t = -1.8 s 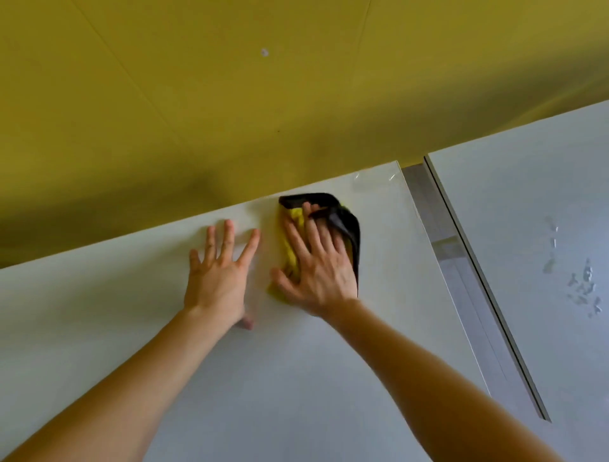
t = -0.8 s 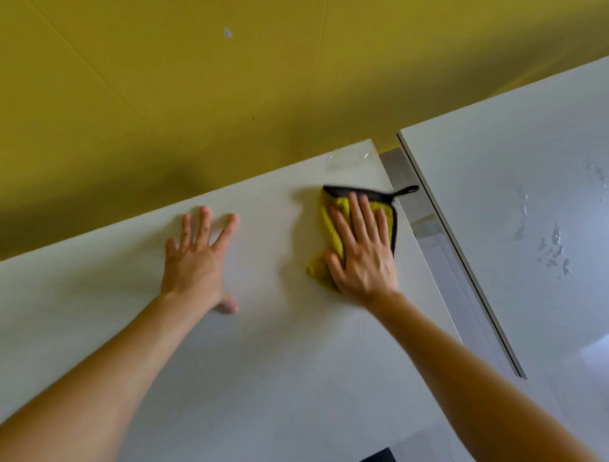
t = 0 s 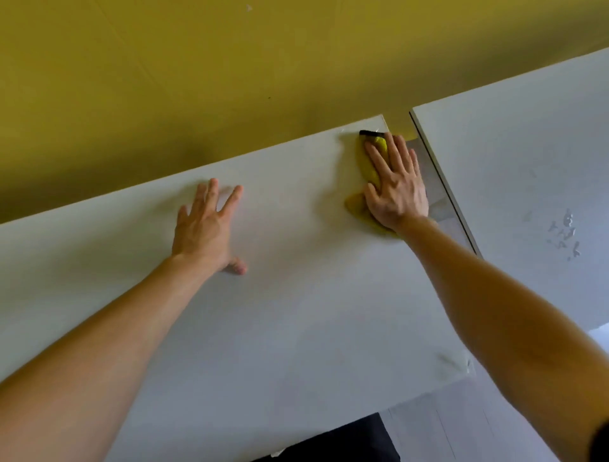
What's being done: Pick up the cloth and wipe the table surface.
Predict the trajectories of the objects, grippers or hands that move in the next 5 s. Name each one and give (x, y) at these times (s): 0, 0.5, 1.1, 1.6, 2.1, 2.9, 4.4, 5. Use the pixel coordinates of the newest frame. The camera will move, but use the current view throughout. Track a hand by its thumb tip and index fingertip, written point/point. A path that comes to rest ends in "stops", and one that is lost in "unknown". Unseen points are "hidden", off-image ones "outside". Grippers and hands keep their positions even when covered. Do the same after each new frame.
yellow cloth with black trim: (381, 181) (384, 183) (371, 240) (409, 285) (424, 343) (428, 285) (398, 198) (410, 233)
left hand: (251, 274)/(236, 181) (264, 352)/(233, 255) (258, 353)/(232, 260) (264, 403)/(241, 302) (265, 400)/(242, 301) (349, 252)/(332, 222) (344, 209)/(334, 178) (344, 206)/(334, 176)
right hand: (364, 185)/(368, 141) (357, 188)/(363, 148) (334, 260)/(350, 216) (372, 291)/(394, 253) (391, 346)/(413, 311) (415, 278)/(437, 250) (389, 190)/(405, 161) (403, 225)/(416, 199)

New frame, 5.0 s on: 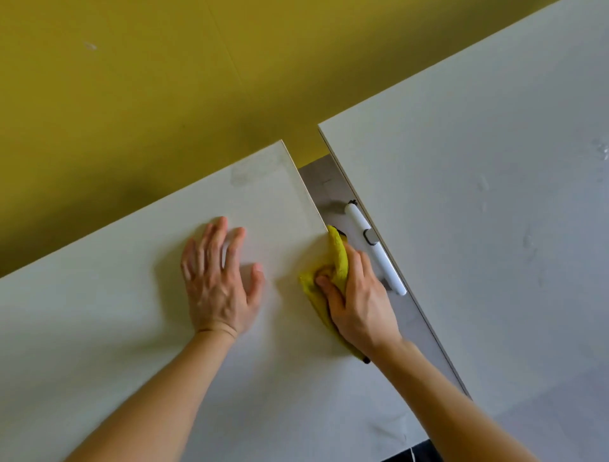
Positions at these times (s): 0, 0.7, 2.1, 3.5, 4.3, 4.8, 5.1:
yellow cloth with black trim: (331, 281) (311, 245) (337, 290) outside outside (362, 446) outside
left hand: (251, 258)/(234, 224) (252, 258)/(235, 225) (308, 415)/(321, 374) (306, 416)/(325, 379) stops
right hand: (320, 274)/(338, 236) (296, 234)/(321, 197) (321, 280)/(341, 250) outside (351, 461)/(400, 458) (371, 443)/(421, 451) (330, 461)/(377, 457)

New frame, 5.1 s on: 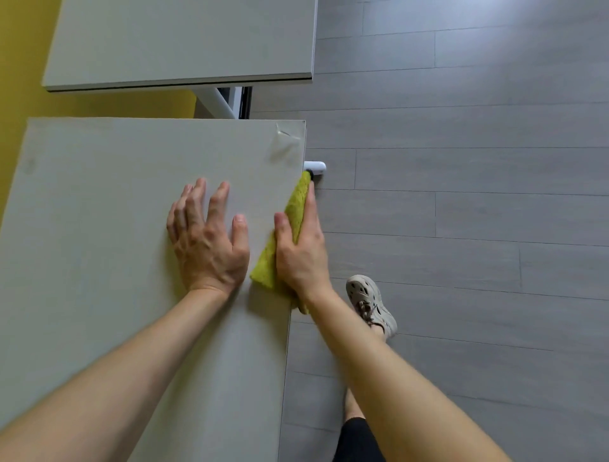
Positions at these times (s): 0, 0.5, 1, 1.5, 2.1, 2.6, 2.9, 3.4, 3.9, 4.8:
yellow cloth with black trim: (288, 236) (280, 272) (274, 339) (270, 382) (270, 451) (272, 403) outside outside outside outside
left hand: (237, 215)/(219, 183) (236, 216)/(219, 183) (239, 227)/(230, 199) (232, 452)/(235, 404) (231, 458)/(231, 415) outside/(231, 424) outside outside outside outside
right hand: (275, 212)/(309, 180) (270, 259)/(300, 216) (267, 332)/(298, 286) (260, 391)/(293, 341) (260, 461)/(287, 404) (260, 416)/(290, 361) outside outside outside outside

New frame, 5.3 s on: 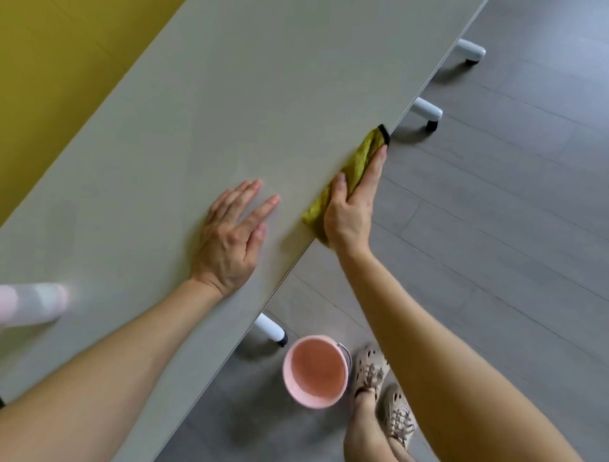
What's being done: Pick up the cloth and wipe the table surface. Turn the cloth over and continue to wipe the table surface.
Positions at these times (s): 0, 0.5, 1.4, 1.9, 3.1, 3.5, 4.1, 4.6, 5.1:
yellow cloth with black trim: (347, 181) (302, 248) (197, 387) (187, 399) (150, 449) (211, 373) outside outside outside
left hand: (262, 216)/(275, 189) (260, 219)/(274, 191) (187, 337)/(204, 305) (189, 334)/(206, 302) (186, 338)/(208, 305) (156, 374)/(179, 352) outside outside outside
right hand: (341, 174)/(384, 147) (294, 245)/(333, 211) (190, 385)/(228, 359) (178, 394)/(219, 370) (145, 441)/(184, 423) (196, 369)/(242, 350) outside outside outside

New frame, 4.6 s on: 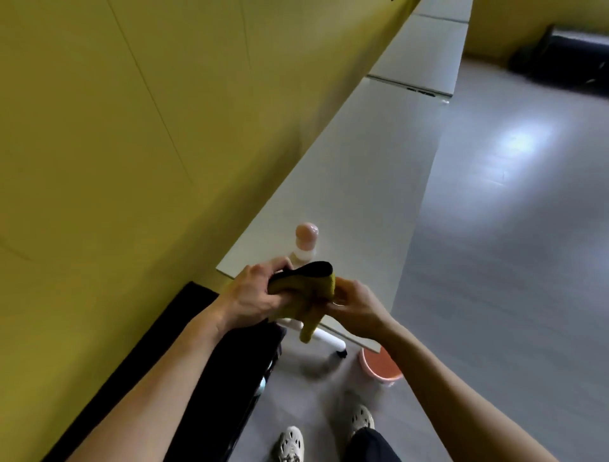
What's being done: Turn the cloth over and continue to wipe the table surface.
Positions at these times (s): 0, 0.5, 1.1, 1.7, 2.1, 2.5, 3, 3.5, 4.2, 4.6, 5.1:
yellow cloth with black trim: (304, 293) (301, 300) (253, 314) (248, 298) (258, 295) (239, 287) (235, 276) (231, 273) (285, 300) (274, 296) (290, 304)
pink and white bottle: (305, 242) (305, 242) (305, 242) (309, 215) stops
left hand: (299, 293)/(293, 281) (283, 313)/(250, 300) (258, 316)/(252, 318) (239, 282)/(243, 295) (255, 290)/(235, 300) (229, 275)/(213, 287) (230, 271)/(210, 274) (222, 268)/(208, 270) (282, 294)/(261, 297) (268, 290)/(249, 293) (285, 298)/(265, 302)
right hand: (317, 308)/(316, 297) (315, 283)/(315, 284) (300, 274)/(309, 262) (305, 236)/(320, 223) (285, 277)/(272, 268) (284, 273)/(270, 265) (284, 271)/(269, 262) (285, 271)/(270, 262) (285, 270)/(270, 263) (284, 268)/(269, 262) (284, 274)/(268, 263)

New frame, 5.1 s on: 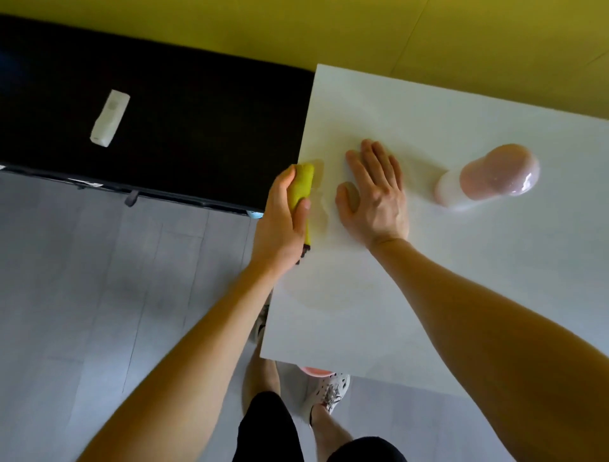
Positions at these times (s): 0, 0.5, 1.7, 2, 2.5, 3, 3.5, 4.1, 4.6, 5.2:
yellow cloth with black trim: (301, 208) (299, 204) (318, 110) (322, 48) (370, 90) (350, 100) (364, 100) (380, 94) (403, 98) (378, 99)
left hand: (305, 196)/(293, 168) (304, 189)/(292, 165) (324, 97)/(312, 74) (327, 55)/(329, 7) (327, 101)/(324, 81) (345, 145)/(317, 109) (350, 146)/(340, 119) stops
right hand: (347, 181)/(357, 150) (348, 182)/(359, 150) (349, 183)/(360, 152) (350, 184)/(358, 151) (381, 151)/(375, 157) (347, 89)/(375, 70) (384, 75)/(379, 76) (369, 91)/(386, 87) (395, 90)/(404, 76) (360, 92)/(366, 64)

